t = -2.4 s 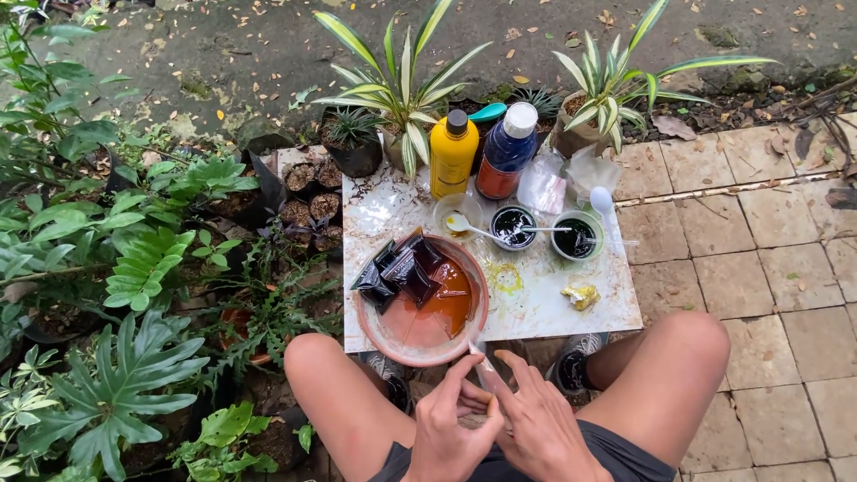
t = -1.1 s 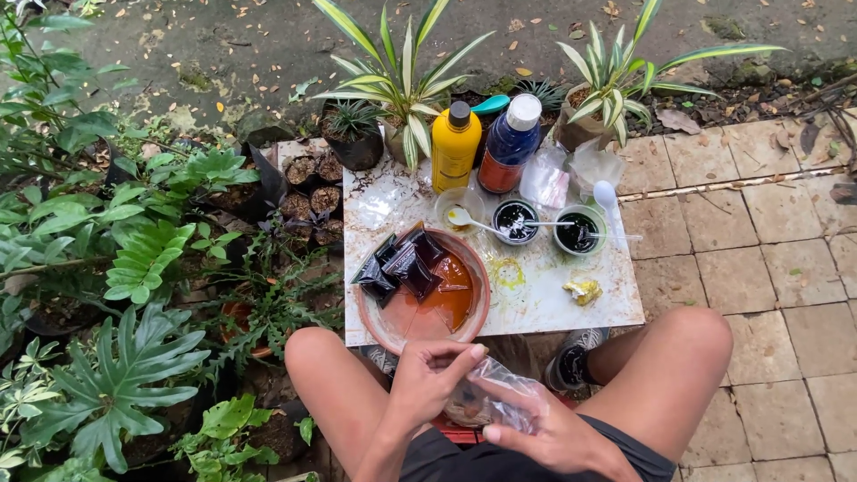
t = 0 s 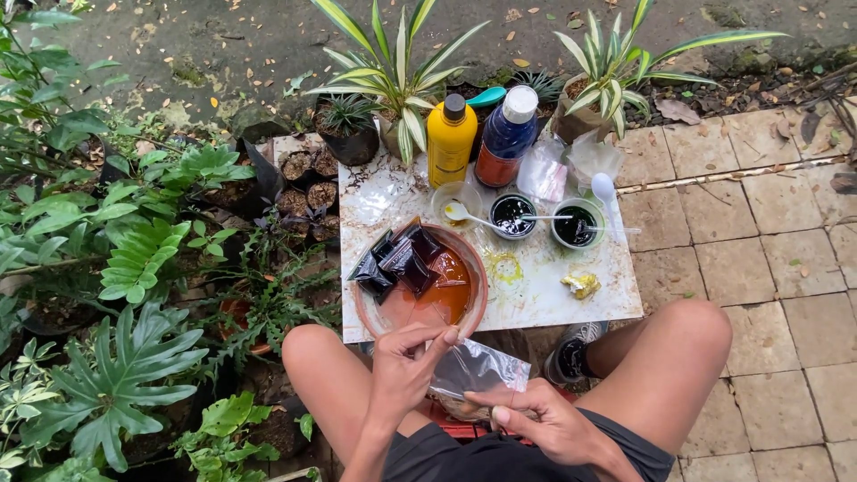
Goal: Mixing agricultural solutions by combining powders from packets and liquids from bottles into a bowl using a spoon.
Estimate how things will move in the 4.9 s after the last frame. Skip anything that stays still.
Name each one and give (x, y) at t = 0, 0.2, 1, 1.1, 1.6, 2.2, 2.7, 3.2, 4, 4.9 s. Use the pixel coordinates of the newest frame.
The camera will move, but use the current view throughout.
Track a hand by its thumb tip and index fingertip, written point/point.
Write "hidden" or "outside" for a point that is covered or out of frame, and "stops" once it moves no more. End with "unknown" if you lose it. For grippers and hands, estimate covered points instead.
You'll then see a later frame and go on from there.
small clear plastic bag: (479, 372) (481, 381) (486, 392) (487, 392) (488, 407) (497, 429) (485, 402) (483, 397) (487, 373) (491, 384)
left hand: (456, 336)/(461, 333) (453, 341)/(457, 339) (504, 426)/(505, 350) (502, 423)/(503, 354) (506, 418)/(501, 390) (506, 444)/(479, 444) (489, 398)/(481, 395) (484, 387)/(482, 383) (483, 385)/(471, 360) (502, 409)/(485, 352)
right hand: (495, 412)/(466, 391) (492, 416)/(473, 365) (483, 421)/(483, 375) (483, 420)/(512, 408) (491, 418)/(488, 388) (501, 432)/(508, 442) (493, 421)/(496, 349) (484, 419)/(491, 344) (484, 410)/(486, 351) (499, 388)/(491, 350)

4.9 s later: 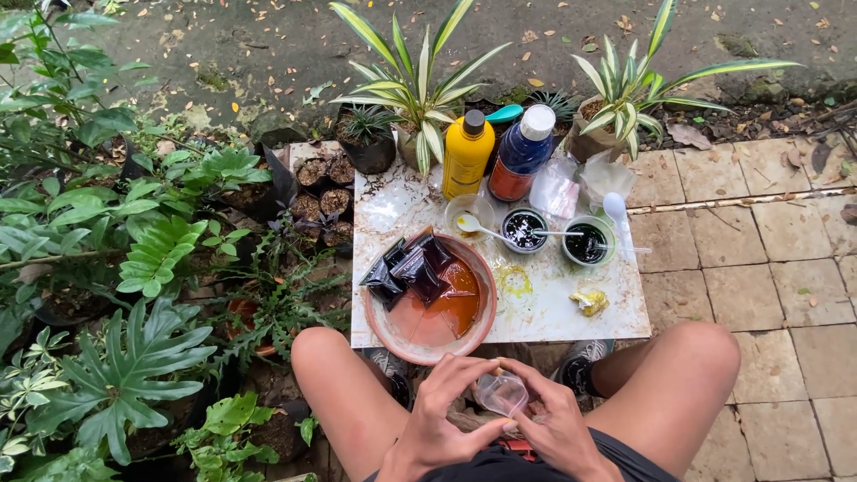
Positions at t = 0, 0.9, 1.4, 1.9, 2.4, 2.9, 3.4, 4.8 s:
small clear plastic bag: (499, 394) (478, 379) (470, 379) (469, 378) (463, 378) (459, 382) (464, 386) (468, 369)
plastic cup of dark green liquid: (587, 242) (587, 242) (587, 242) (587, 242) (587, 242) (584, 242) (578, 256) (520, 299)
left hand: (512, 418)/(497, 360) (506, 384)/(490, 358) (496, 384)/(482, 355) (492, 381)/(475, 351) (488, 391)/(468, 358) (483, 394)/(459, 353) (488, 400)/(463, 349) (489, 382)/(462, 327)
right hand: (507, 399)/(499, 361) (500, 402)/(503, 409) (488, 412)/(494, 395) (495, 404)/(502, 409) (572, 292)/(603, 267) (564, 259)/(605, 227) (563, 271)/(604, 244) (514, 350)/(511, 319)

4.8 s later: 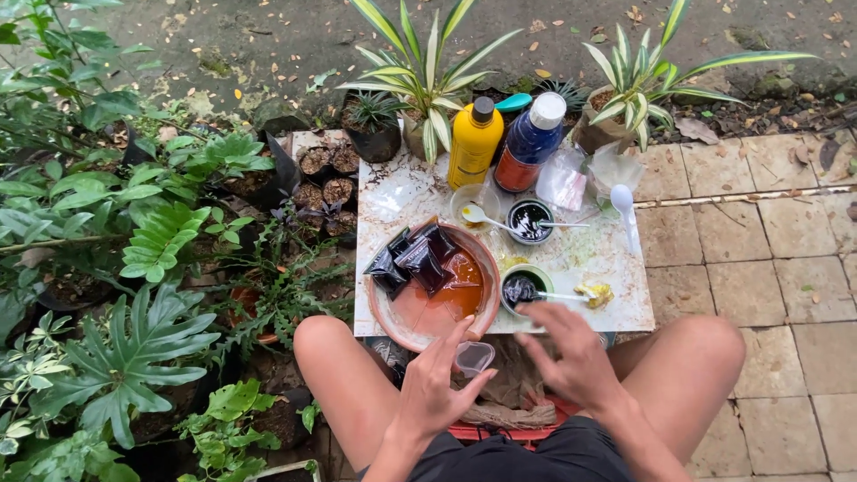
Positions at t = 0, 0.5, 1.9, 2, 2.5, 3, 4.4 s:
small clear plastic bag: (473, 359) (486, 377) (488, 363) (489, 363) (489, 357) (481, 352) (489, 321)
clear plastic spoon: (557, 296) (557, 296) (557, 296) (558, 295) (550, 288) (556, 288) (520, 318)
left hand: (494, 372)/(468, 316) (506, 392)/(495, 335) (500, 380)/(489, 342) (500, 379)/(490, 345) (497, 384)/(486, 376) (489, 372)/(485, 356) (502, 332)/(499, 284)
right hand: (519, 340)/(517, 310) (498, 387)/(500, 381) (579, 308)/(583, 303) (579, 304)/(585, 300) (562, 286)/(561, 286) (593, 285)/(584, 292) (532, 329)/(524, 331)

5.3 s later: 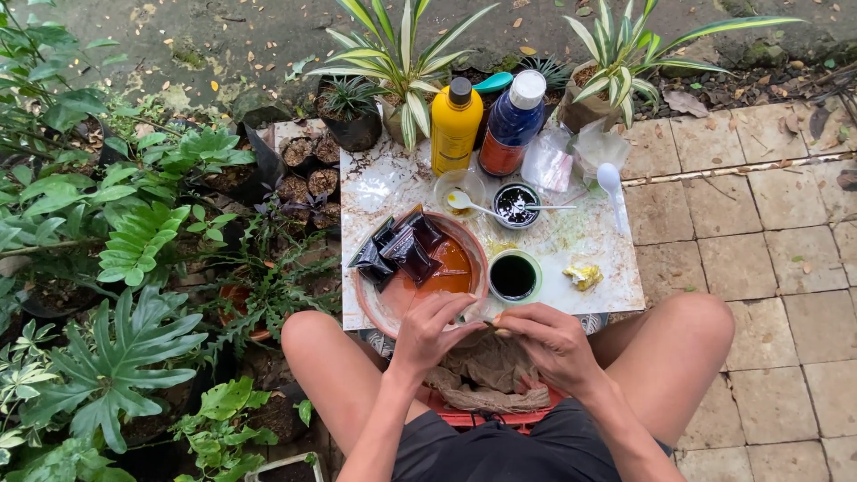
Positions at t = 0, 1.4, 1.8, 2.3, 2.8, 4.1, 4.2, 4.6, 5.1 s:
clear plastic spoon: (479, 323) (537, 279) (536, 279) (546, 277) (547, 279) (503, 294) (526, 286) (548, 279) (547, 276)
left hand: (483, 321)/(477, 300) (476, 322)/(461, 298) (480, 322)/(463, 297) (479, 322)/(463, 297) (484, 318)/(467, 292) (483, 317)/(465, 289) (480, 318)/(462, 290) (473, 319)/(451, 289) (476, 320)/(453, 285)
right hand: (507, 324)/(495, 326) (564, 274)/(559, 278) (562, 274)/(557, 276) (587, 277)/(582, 280) (592, 276)/(586, 277) (539, 295)/(533, 293) (562, 286)/(554, 285) (599, 278)/(593, 276) (578, 274)/(576, 274)

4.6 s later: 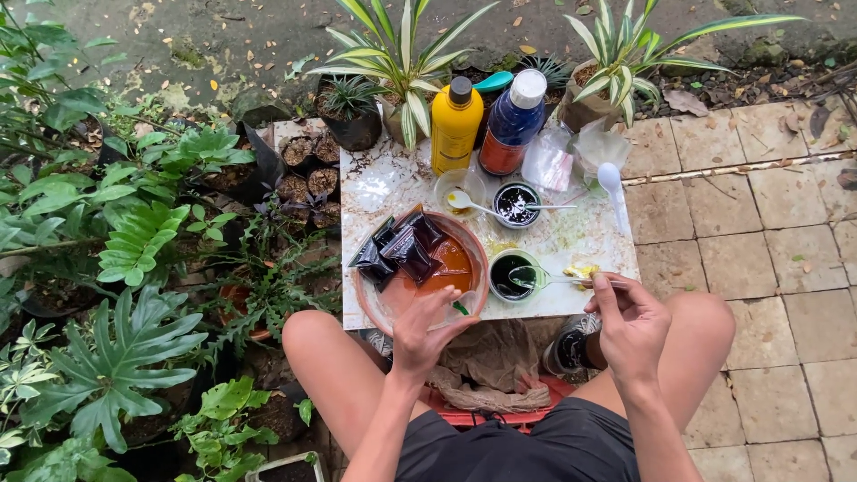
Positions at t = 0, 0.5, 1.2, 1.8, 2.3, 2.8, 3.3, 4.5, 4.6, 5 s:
clear plastic spoon: (549, 278) (547, 276) (537, 279) (546, 274) (548, 277) (523, 285) (506, 300) (538, 279) stops
left hand: (474, 318)/(452, 289) (477, 319)/(454, 285) (481, 324)/(456, 287) (482, 322)/(456, 283) (489, 319)/(461, 273) (490, 315)/(462, 264) (487, 312)/(459, 262) (480, 308)/(450, 276) (477, 305)/(451, 281) (471, 302)/(453, 283)
right hand: (600, 278)/(594, 276) (579, 273)/(577, 273) (560, 273)/(556, 274) (589, 274)/(585, 275) (595, 274)/(590, 275) (572, 281)/(566, 284) (538, 306)/(531, 304) (566, 273)/(559, 276) stops

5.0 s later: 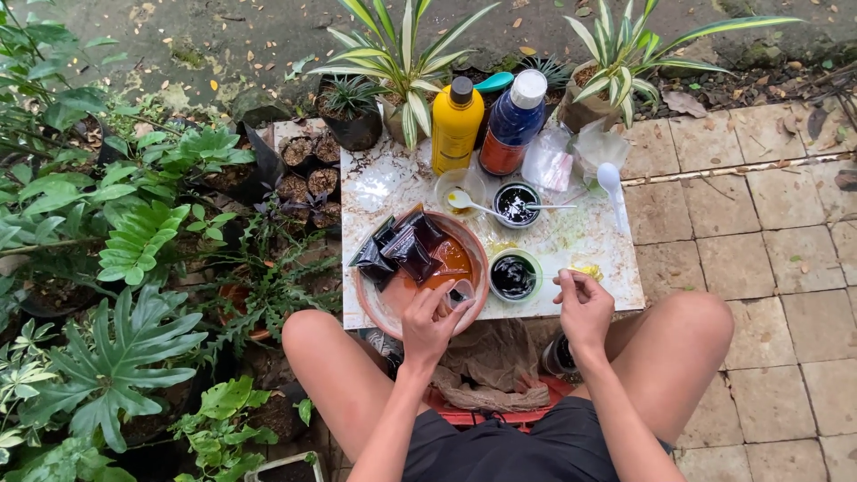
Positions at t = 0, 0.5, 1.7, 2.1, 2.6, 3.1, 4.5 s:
clear plastic spoon: (538, 278) (549, 278) (485, 297) (523, 276) (535, 280) (537, 279) (529, 276)
right hand: (566, 271)/(559, 275) (593, 279)/(587, 281) (499, 299)/(493, 297) (559, 279)/(552, 276) (562, 279)/(558, 280) (562, 274)/(558, 274) (542, 276)/(539, 278)

